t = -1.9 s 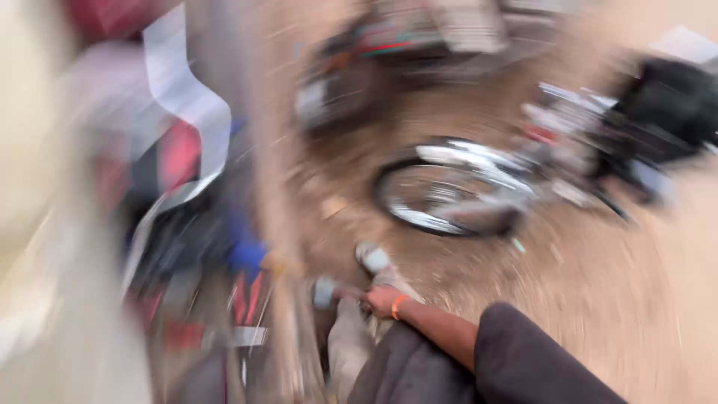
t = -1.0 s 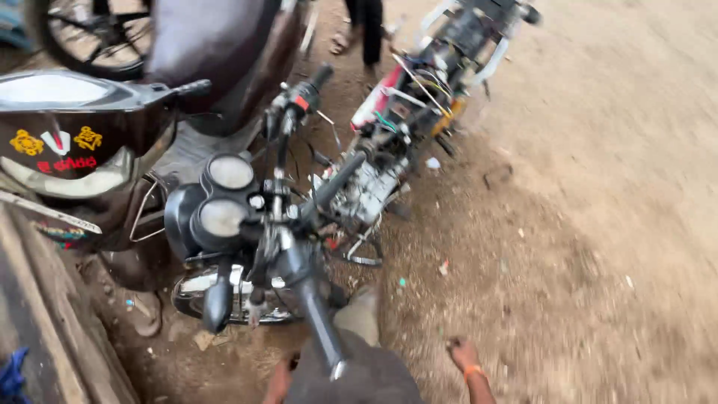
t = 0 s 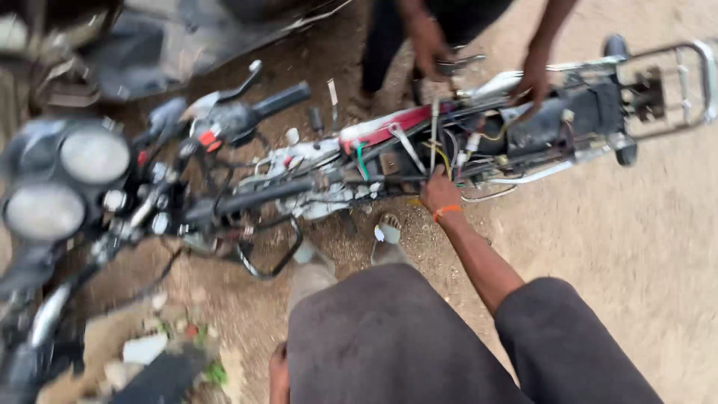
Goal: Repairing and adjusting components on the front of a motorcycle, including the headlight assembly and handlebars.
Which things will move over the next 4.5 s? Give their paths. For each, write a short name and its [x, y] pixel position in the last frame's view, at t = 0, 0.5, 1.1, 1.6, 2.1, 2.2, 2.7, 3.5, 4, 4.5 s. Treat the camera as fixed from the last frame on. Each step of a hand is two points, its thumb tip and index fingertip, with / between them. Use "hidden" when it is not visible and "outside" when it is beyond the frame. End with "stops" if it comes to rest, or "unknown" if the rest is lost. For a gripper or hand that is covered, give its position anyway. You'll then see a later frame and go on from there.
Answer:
yellow T-handle socket wrench: [433, 185] [487, 183] [299, 292] [131, 256] [151, 197] [156, 206] [145, 234] [75, 261] [36, 286] [150, 215]
chrome motorcycle handlebar with black grips: [146, 208] [146, 208] [146, 208] [145, 295] [153, 273] [153, 269] [152, 277] [145, 276] [156, 286] [152, 283]
left hand: [291, 341]/[289, 333] [301, 293]/[295, 286] [291, 275]/[296, 268] [196, 245]/[180, 238] [192, 244]/[179, 231] [193, 246]/[178, 229] [191, 247]/[175, 233] [187, 247]/[172, 230] [195, 244]/[181, 223] [194, 233]/[178, 234]
right hand: [424, 178]/[439, 169] [477, 177]/[474, 182] [289, 281]/[295, 275] [154, 240]/[147, 226] [165, 200]/[167, 180] [167, 205]/[169, 187] [135, 199]/[147, 193] [117, 242]/[116, 232] [88, 318]/[98, 278] [163, 229]/[156, 219]

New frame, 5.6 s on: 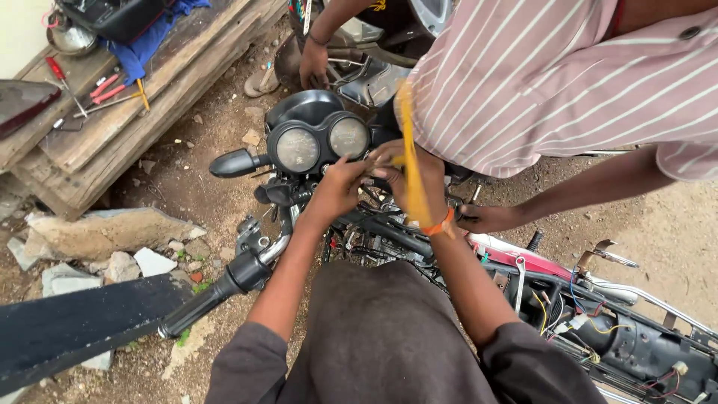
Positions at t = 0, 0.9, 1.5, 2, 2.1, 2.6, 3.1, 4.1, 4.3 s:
yellow T-handle socket wrench: [404, 160] [395, 178] [430, 173] [423, 151] [424, 162] [432, 160] [445, 152] [495, 188] [487, 193]
left hand: [356, 181]/[373, 162] [365, 172]/[362, 162] [344, 184]/[358, 165] [344, 176]/[354, 166] [343, 176]/[354, 166] [348, 177]/[356, 162] [351, 182]/[355, 169] stops
right hand: [378, 169]/[382, 157] [393, 168]/[376, 143] [380, 169]/[394, 169] [393, 158]/[399, 156] [398, 162]/[404, 154] [394, 159]/[406, 152] [404, 157]/[419, 151] [469, 191]/[484, 182] [468, 195]/[476, 189]

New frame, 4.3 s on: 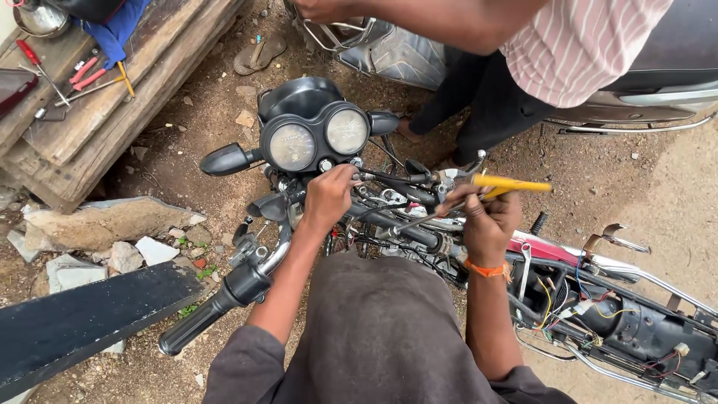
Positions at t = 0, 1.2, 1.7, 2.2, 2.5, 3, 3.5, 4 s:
yellow T-handle socket wrench: [494, 192] [395, 228] [406, 240] [453, 233] [443, 236] [385, 221] [403, 225] [401, 231]
black metal handlebar clamp: hidden [340, 224] [349, 249] [332, 235] [336, 233] stops
left hand: [350, 179]/[354, 169] [343, 224]/[346, 218] [339, 221]/[352, 235] [323, 206]/[335, 215] [330, 204]/[334, 211] [326, 201]/[337, 208] [329, 198]/[340, 210] [332, 198]/[344, 212]
right hand: [472, 195]/[481, 188] [371, 229]/[374, 229] [383, 229]/[380, 228] [418, 224]/[407, 220] [405, 226]/[395, 219] [341, 228]/[365, 223] [365, 220]/[359, 218] [366, 220]/[357, 217]

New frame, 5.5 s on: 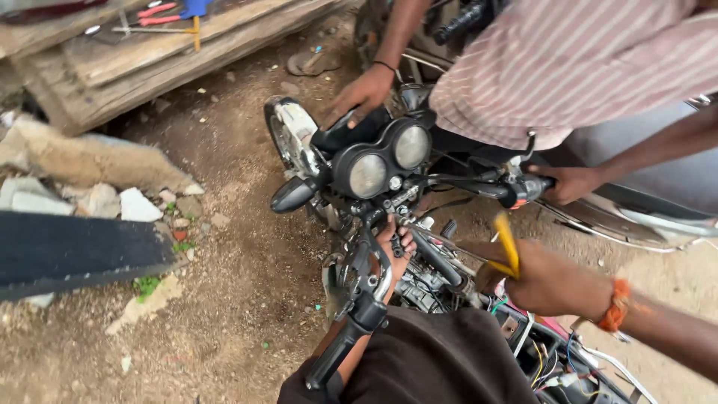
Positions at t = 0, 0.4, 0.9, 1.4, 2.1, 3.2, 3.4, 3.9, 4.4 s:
yellow T-handle socket wrench: [497, 264] [516, 274] [515, 295] [514, 296] [511, 277] [496, 264] [497, 249] [465, 275] [492, 261]
chrome motorcycle handlebar with black grips: [387, 206] [388, 209] [391, 211] [386, 213] [388, 216] [386, 218] stops
right hand: [499, 285]/[469, 249] [518, 255]/[501, 244] [517, 303]/[595, 224] [496, 264]/[526, 225] [504, 265]/[502, 231] [511, 281]/[496, 253] [506, 305]/[501, 293] [463, 303]/[454, 282] [463, 248]/[470, 239]

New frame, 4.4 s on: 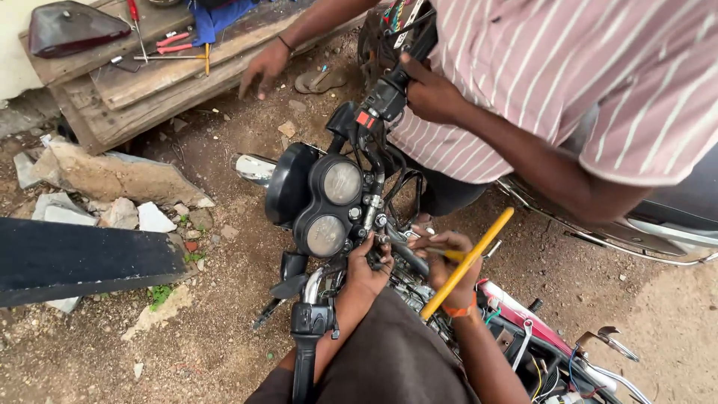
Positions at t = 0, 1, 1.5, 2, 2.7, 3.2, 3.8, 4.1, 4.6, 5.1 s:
yellow T-handle socket wrench: [458, 258] [473, 287] [480, 284] [484, 276] [500, 283] [512, 270] [526, 272] [476, 272] [501, 285] [496, 286]
chrome motorcycle handlebar with black grips: [367, 226] [366, 232] [366, 232] [366, 232] [381, 223] [383, 225] [381, 222] stops
left hand: [369, 233]/[378, 236] [366, 290]/[360, 283] [293, 356]/[293, 353] [374, 282]/[373, 263] [390, 250]/[394, 242] [394, 250]/[400, 239] [395, 250]/[396, 240] [397, 245]/[397, 241] [388, 239]/[388, 239] [397, 234]/[394, 240]
right hand: [430, 245]/[437, 236] [428, 262]/[437, 257] [445, 290]/[437, 284] [455, 278]/[454, 271] [462, 289]/[458, 273] [473, 255]/[476, 254] [475, 259]/[479, 253] [465, 275]/[463, 272] [485, 285]/[492, 282] [480, 285]/[485, 282]

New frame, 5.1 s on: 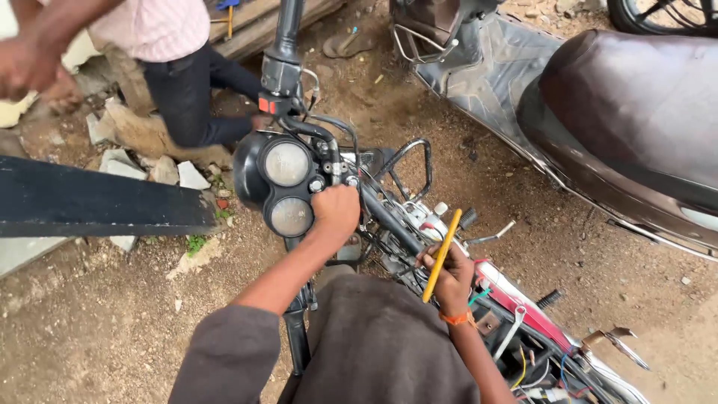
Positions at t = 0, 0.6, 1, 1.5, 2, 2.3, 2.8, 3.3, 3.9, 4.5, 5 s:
yellow T-handle socket wrench: [440, 256] [427, 244] [430, 248] [435, 258] [439, 266] [441, 266] [417, 258] [347, 212] [346, 210] [356, 224] [414, 262]
black metal handlebar clamp: hidden hidden hidden hidden hidden hidden hidden hidden hidden [334, 210] [384, 256]
chrome motorcycle handlebar with black grips: [335, 183] [330, 182] [320, 176] [318, 172] [319, 172] [320, 172] [326, 174] [324, 173] [322, 179] [328, 185] [328, 185]
left hand: [348, 197]/[346, 203] [338, 208]/[339, 200] [327, 206]/[339, 186] [328, 199]/[322, 191] [330, 203]/[326, 188] [335, 200]/[322, 192] [330, 192]/[325, 191] [334, 202]/[326, 190] [330, 207]/[327, 197] [319, 201]/[314, 198] [306, 268]/[318, 264]
right hand: [423, 253]/[428, 250] [413, 246]/[417, 241] [415, 250]/[419, 246] [423, 258]/[427, 256] [427, 264]/[431, 261] [429, 264]/[432, 261] [411, 254]/[413, 246] [333, 206]/[334, 184] [333, 208]/[334, 196] [338, 219]/[341, 202] [395, 257]/[390, 244]

